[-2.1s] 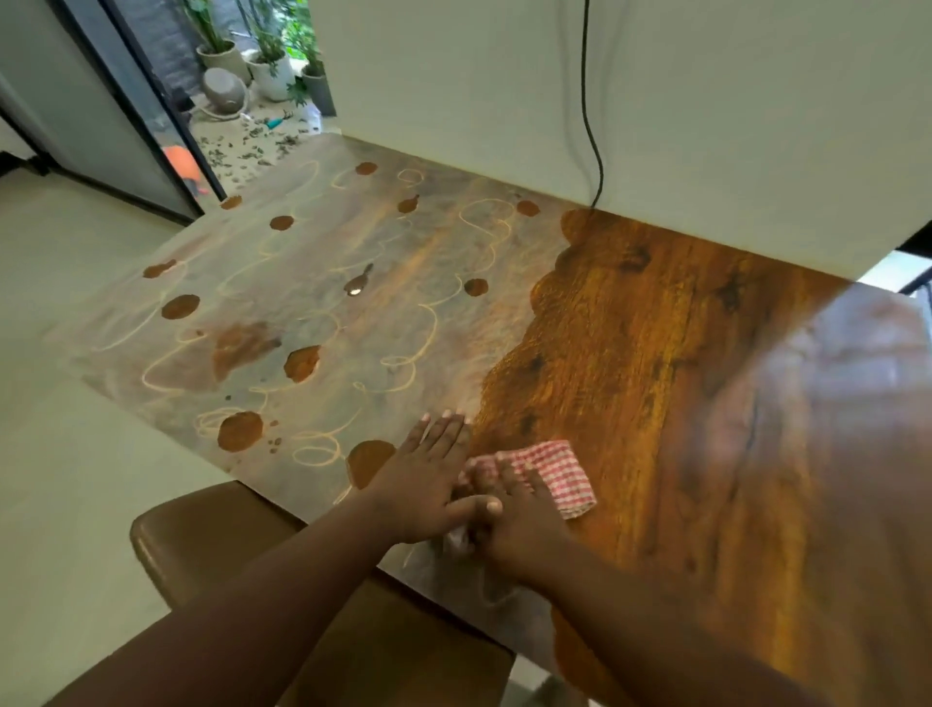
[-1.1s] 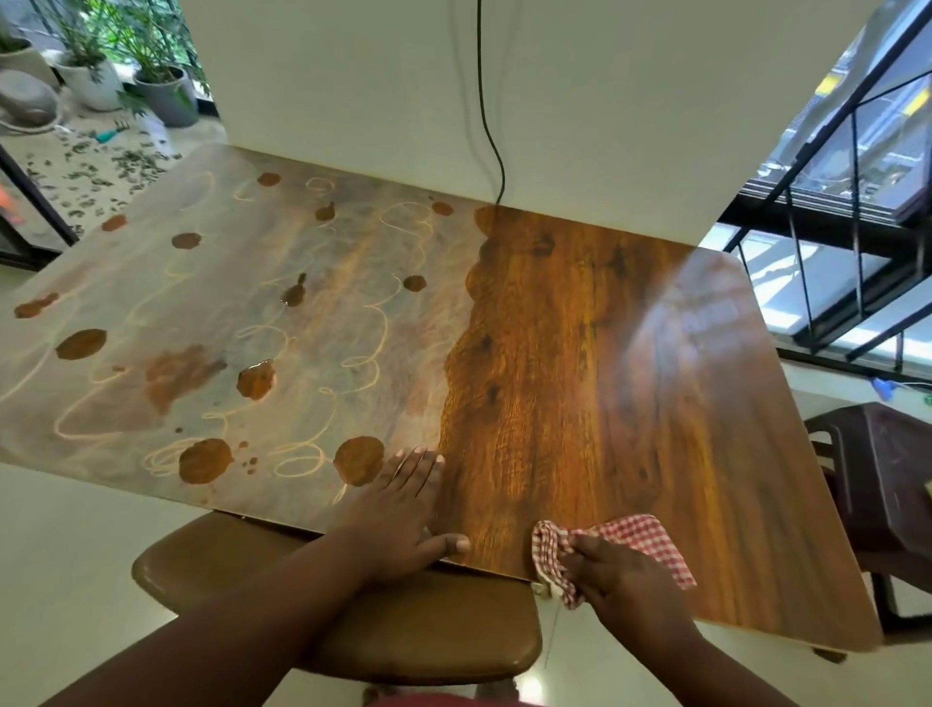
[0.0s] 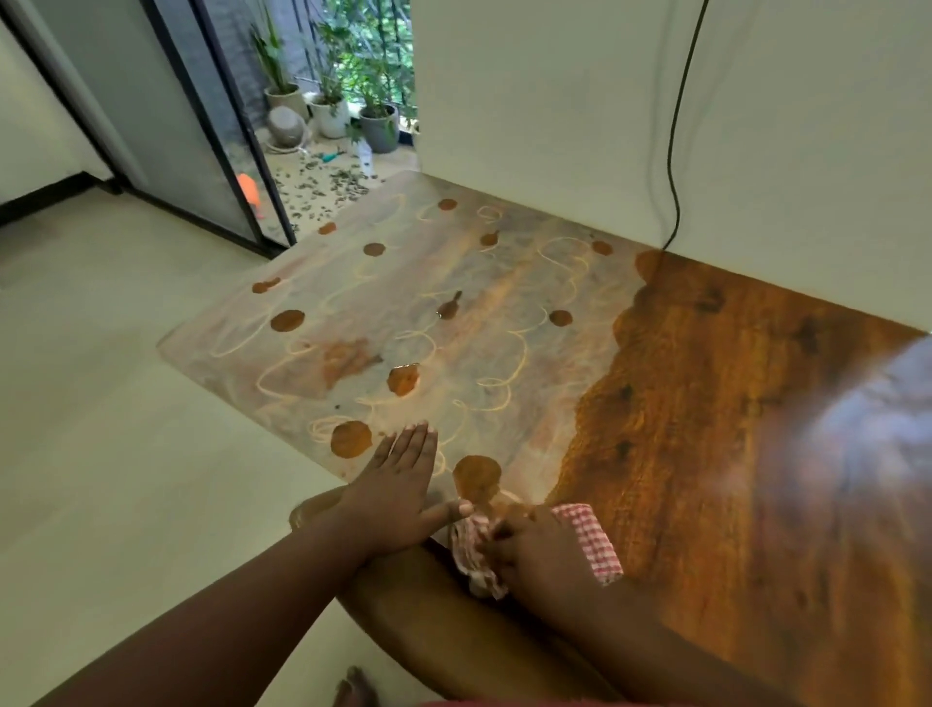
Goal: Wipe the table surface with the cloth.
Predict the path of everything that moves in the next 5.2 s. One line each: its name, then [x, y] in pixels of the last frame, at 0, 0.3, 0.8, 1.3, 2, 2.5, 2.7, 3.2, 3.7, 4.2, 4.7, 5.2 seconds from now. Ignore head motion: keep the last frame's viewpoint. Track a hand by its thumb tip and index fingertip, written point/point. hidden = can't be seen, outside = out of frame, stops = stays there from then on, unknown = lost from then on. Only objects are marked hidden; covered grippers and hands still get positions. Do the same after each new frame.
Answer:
red and white checkered cloth: [533, 544] [551, 528] [524, 512] [529, 471] [528, 510] [491, 516] [542, 459] [578, 439] [587, 432] [598, 402] [615, 367] [622, 322]
left hand: [467, 504]/[434, 424] [423, 483]/[414, 404] [404, 483]/[419, 405] [423, 454]/[437, 385] [436, 411]/[469, 358] [410, 387]/[452, 339] [416, 392]/[455, 345] [445, 369]/[477, 326] [492, 314]/[510, 282] [524, 289]/[534, 259] [545, 283]/[548, 249] [545, 282]/[549, 249]
right hand: [493, 553]/[474, 532] [513, 501]/[502, 489] [493, 481]/[485, 472] [498, 452]/[490, 438] [502, 497]/[495, 481] [477, 491]/[474, 479] [536, 432]/[535, 424] [567, 414]/[563, 405] [584, 411]/[585, 399] [594, 383]/[596, 369] [610, 352]/[611, 338] [613, 302]/[617, 291]

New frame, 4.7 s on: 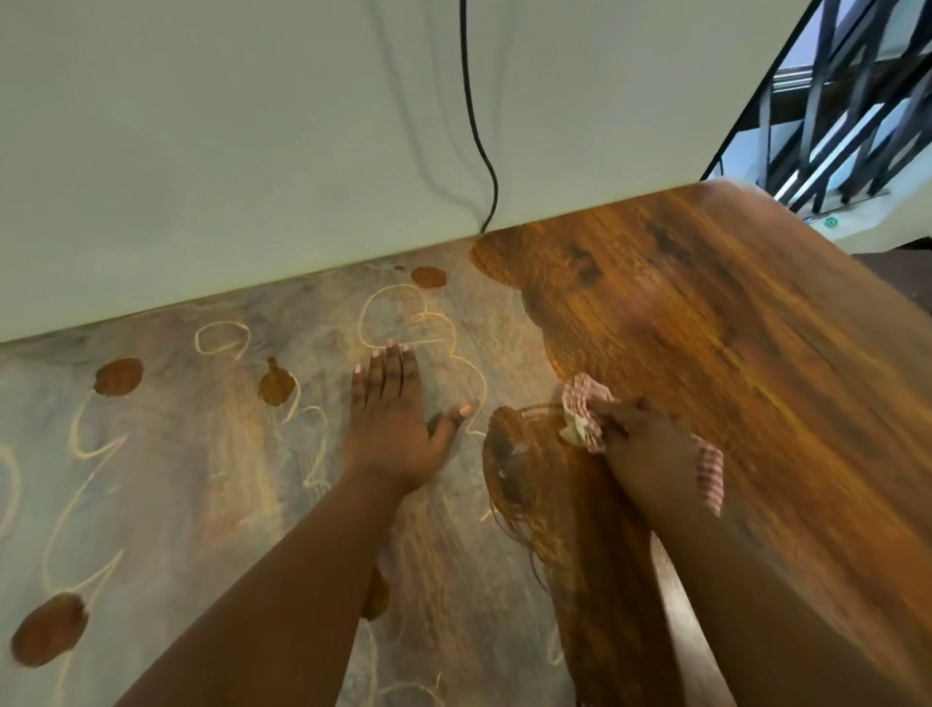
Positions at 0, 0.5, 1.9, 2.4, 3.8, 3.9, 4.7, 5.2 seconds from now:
red and white checkered cloth: [641, 437] [565, 363] [486, 260] [405, 275] [439, 292] [409, 312] [480, 438] [516, 582]
left hand: [463, 401]/[402, 340] [459, 400]/[402, 339] [461, 396]/[400, 339] [461, 394]/[399, 333] [461, 392]/[382, 335] [463, 398]/[379, 335] [448, 565]/[376, 445] outside/[362, 587]
right hand: [611, 421]/[589, 399] [534, 346]/[518, 326] [463, 252]/[444, 236] [375, 281]/[358, 271] [411, 307]/[388, 292] [378, 335]/[361, 318] [426, 465]/[405, 428] [475, 639]/[439, 585]

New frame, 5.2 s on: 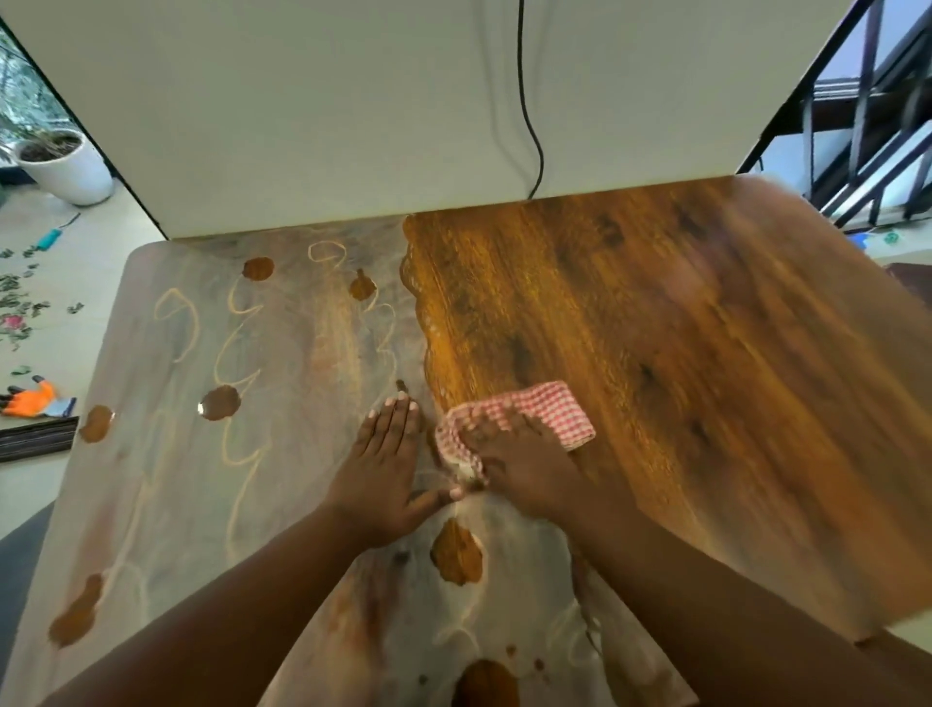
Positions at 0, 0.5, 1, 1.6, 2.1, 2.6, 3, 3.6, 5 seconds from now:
red and white checkered cloth: [514, 427] [529, 546] [576, 670] [671, 693] [623, 674] [606, 600] [661, 646] [523, 581] outside
left hand: [459, 489]/[412, 400] [465, 579]/[406, 472] [417, 696]/[373, 542] [453, 700]/[394, 551] [477, 700]/[394, 578] outside/[346, 629] [473, 701]/[380, 582] outside/[362, 622] outside/[166, 682]
right hand: [481, 456]/[460, 423] [492, 594]/[466, 554] [545, 706]/[516, 670] [637, 704]/[611, 692] [585, 663]/[556, 663] [574, 583]/[547, 575] [624, 641]/[603, 639] [481, 585]/[459, 569] outside

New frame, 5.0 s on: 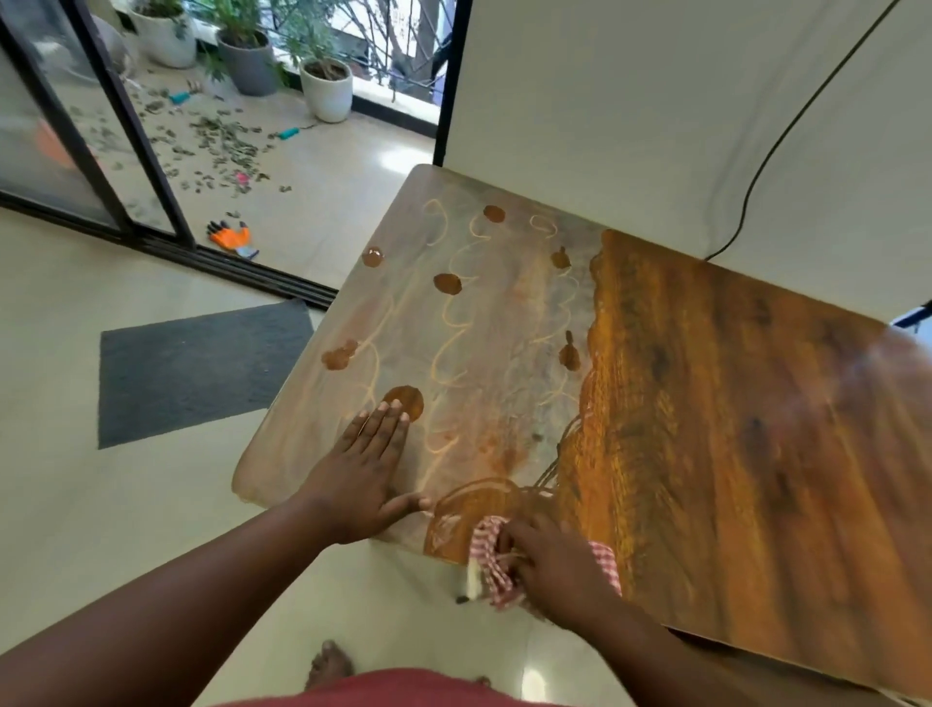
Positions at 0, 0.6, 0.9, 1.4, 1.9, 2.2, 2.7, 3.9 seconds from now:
red and white checkered cloth: [540, 566] [549, 534] [518, 507] [533, 470] [559, 392] [594, 407] [600, 374] [596, 249]
left hand: [430, 496]/[407, 409] [454, 483]/[440, 401] [478, 441]/[462, 370] [509, 402]/[485, 344] [526, 337]/[501, 294] [539, 313]/[515, 272] [551, 290]/[528, 253] [533, 280]/[530, 244]
right hand: [512, 553]/[498, 535] [526, 503]/[519, 483] [480, 492]/[473, 471] [489, 462]/[485, 437] [517, 377]/[524, 357] [568, 390]/[567, 379] [572, 359]/[582, 342] [579, 236]/[584, 225]

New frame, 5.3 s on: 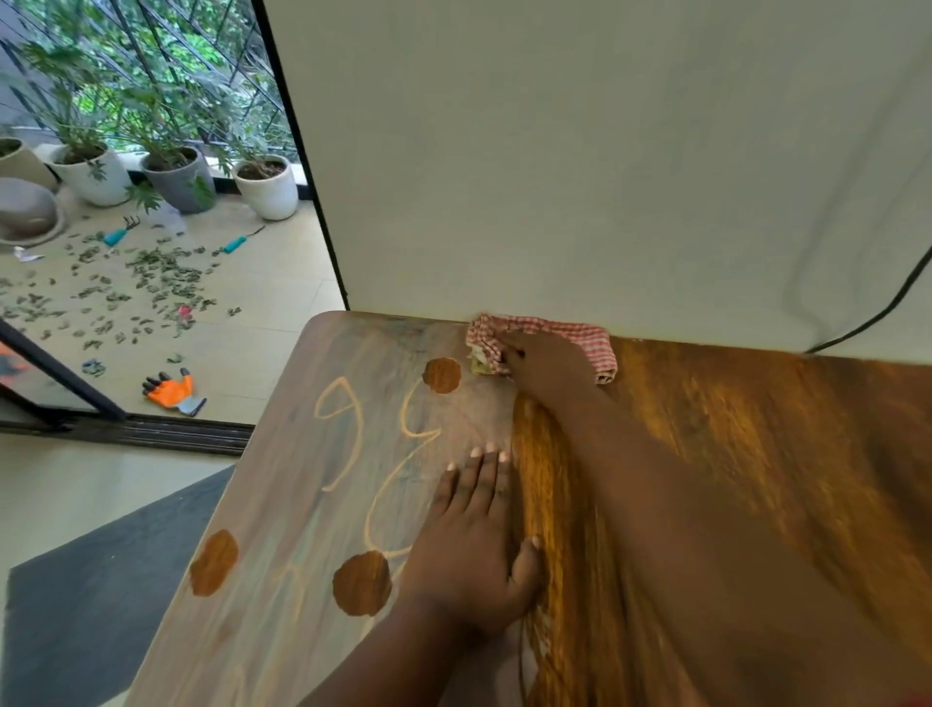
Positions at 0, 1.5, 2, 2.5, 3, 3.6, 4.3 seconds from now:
red and white checkered cloth: [540, 346] [562, 456] [549, 555] [569, 670] outside outside outside
left hand: [536, 531]/[505, 445] [420, 532]/[390, 462] outside/[316, 560] outside/[279, 668] outside outside unknown
right hand: [506, 347]/[498, 332] [526, 475]/[507, 443] [497, 573]/[483, 520] [502, 683]/[500, 609] outside outside outside

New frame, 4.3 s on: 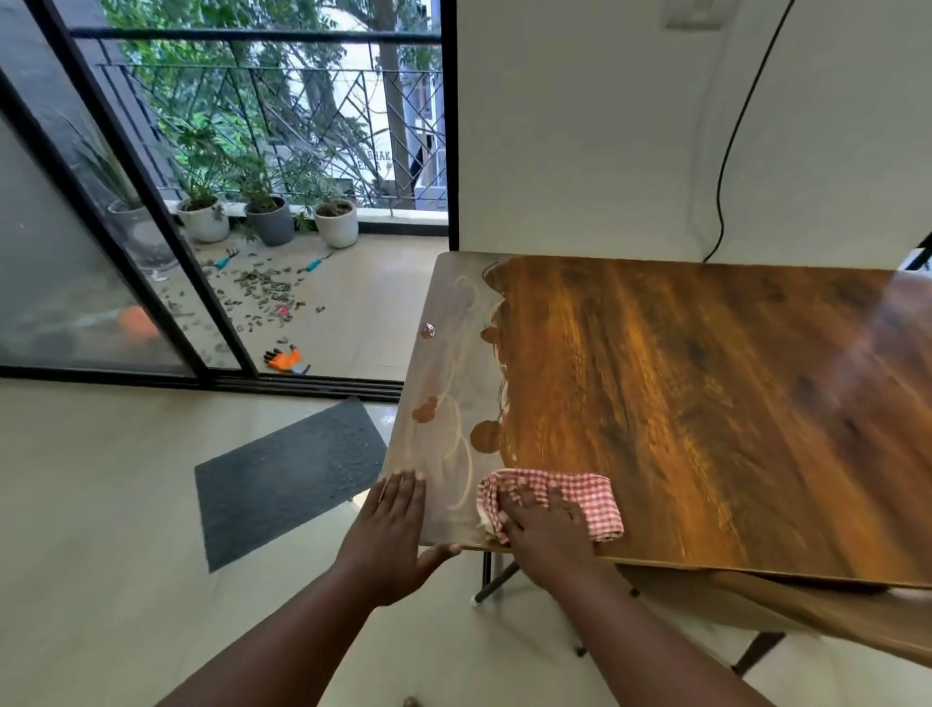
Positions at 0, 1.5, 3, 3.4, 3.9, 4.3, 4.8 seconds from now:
red and white checkered cloth: [549, 503] [474, 493] [515, 409] [504, 400] [507, 388] [506, 355] [503, 340]
left hand: [458, 538]/[417, 467] [376, 490]/[374, 428] [491, 400]/[468, 362] [482, 386]/[457, 356] [461, 372]/[443, 345] [457, 354]/[438, 327] [453, 336]/[429, 313]
right hand: [506, 514]/[499, 485] [441, 507]/[438, 483] [482, 419]/[478, 403] [476, 417]/[467, 399] [478, 401]/[473, 388] [474, 361]/[474, 349] [473, 345]/[473, 333]

